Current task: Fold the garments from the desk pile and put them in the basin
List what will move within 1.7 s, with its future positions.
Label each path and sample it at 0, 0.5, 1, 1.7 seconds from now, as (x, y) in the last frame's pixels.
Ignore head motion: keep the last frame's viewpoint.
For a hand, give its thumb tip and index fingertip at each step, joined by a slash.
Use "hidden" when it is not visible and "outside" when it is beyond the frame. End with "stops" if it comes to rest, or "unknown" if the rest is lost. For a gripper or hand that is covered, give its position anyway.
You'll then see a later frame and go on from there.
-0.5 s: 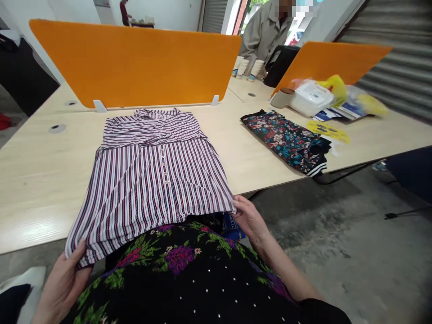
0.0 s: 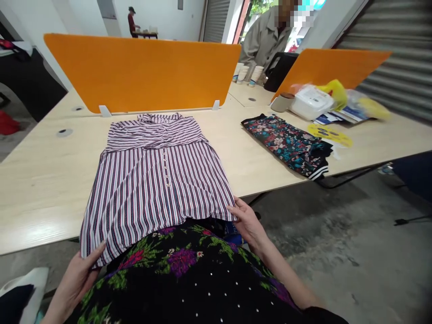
left hand: (110, 247)/(103, 241) (110, 244)/(103, 236) (102, 243)/(100, 234) (82, 224)/(79, 209)
right hand: (227, 208)/(227, 198) (221, 210)/(218, 206) (221, 212)/(220, 207) (233, 188)/(233, 181)

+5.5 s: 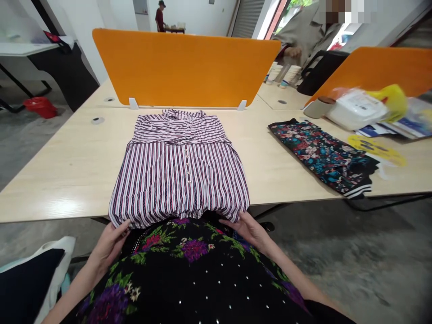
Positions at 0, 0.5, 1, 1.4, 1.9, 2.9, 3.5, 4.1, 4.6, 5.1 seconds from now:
striped shirt: (180, 167) (182, 173) (183, 167) (181, 141) (182, 143) (180, 160) (180, 158) (180, 160) (181, 160) (182, 157)
right hand: (237, 211)/(229, 207) (257, 209)/(252, 194) (274, 166)/(265, 166) (229, 115)/(224, 120) (221, 146)/(221, 141) (190, 137)/(191, 138) (204, 126)/(205, 127) (221, 133)/(225, 133) (229, 128)/(229, 126) (223, 143)/(226, 136)

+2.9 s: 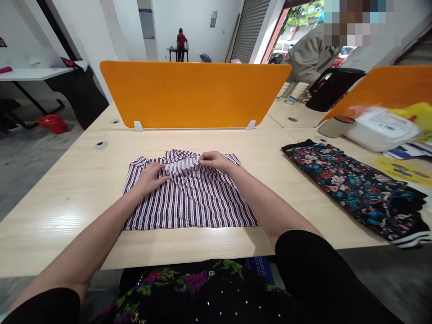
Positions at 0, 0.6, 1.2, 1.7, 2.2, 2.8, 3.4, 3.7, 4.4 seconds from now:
left hand: (170, 176)/(168, 168) (160, 159)/(157, 160) (147, 152)/(144, 155) (136, 153)/(136, 149) (148, 172)/(144, 162) (151, 199)/(149, 185) unknown
right hand: (199, 165)/(199, 165) (213, 153)/(215, 153) (231, 158)/(236, 158) (240, 152)/(239, 149) (235, 168)/(237, 159) (224, 188)/(224, 174) (201, 208)/(198, 190) (204, 203)/(199, 189) (182, 316)/(162, 319)

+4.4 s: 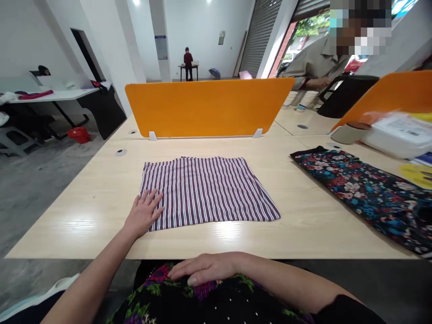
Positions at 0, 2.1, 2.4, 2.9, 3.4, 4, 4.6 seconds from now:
striped shirt: (203, 190) hidden (188, 192) (183, 191) (164, 198) (175, 197) (175, 203)
left hand: (161, 208)/(163, 194) (203, 224)/(202, 205) (241, 218)/(238, 209) (216, 192)/(220, 192) (126, 232)/(123, 225) (147, 218)/(153, 215) (156, 231)/(156, 219)

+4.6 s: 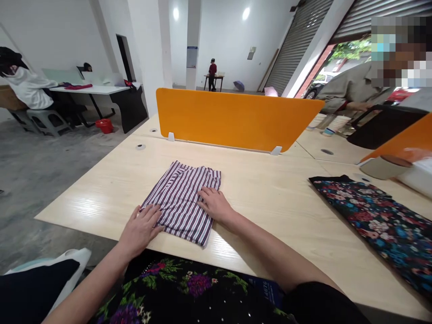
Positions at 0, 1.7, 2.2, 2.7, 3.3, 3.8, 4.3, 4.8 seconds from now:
striped shirt: (184, 202) outside outside hidden hidden hidden hidden hidden
dark floral blouse: (378, 229) (378, 229) (378, 229) (378, 229) (400, 213) (321, 170) (221, 185) (216, 183)
left hand: (161, 224)/(163, 213) outside unknown
right hand: (199, 201)/(197, 195) (54, 280)/(46, 269) (155, 225)/(149, 219) (286, 217)/(282, 215) outside (259, 186)/(258, 182) (231, 213)/(230, 196) (262, 186)/(259, 186)

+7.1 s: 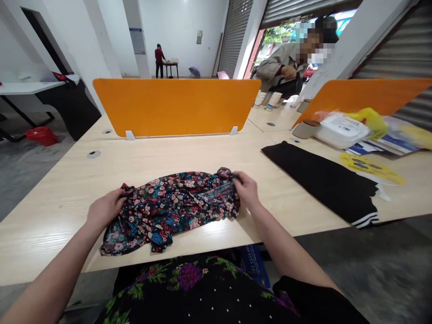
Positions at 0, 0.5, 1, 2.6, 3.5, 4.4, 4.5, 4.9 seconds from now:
dark floral blouse: (169, 207) (163, 195) (158, 198) (175, 208) (170, 187) (177, 193) stops
left hand: (125, 195)/(124, 193) (156, 210)/(153, 201) unknown
right hand: (234, 178)/(232, 175) (204, 203)/(200, 194) (234, 205)/(226, 207) (250, 187)/(241, 186) (198, 136)/(196, 126) (212, 223)/(201, 219) (205, 229)/(196, 216) (201, 221)/(198, 222)

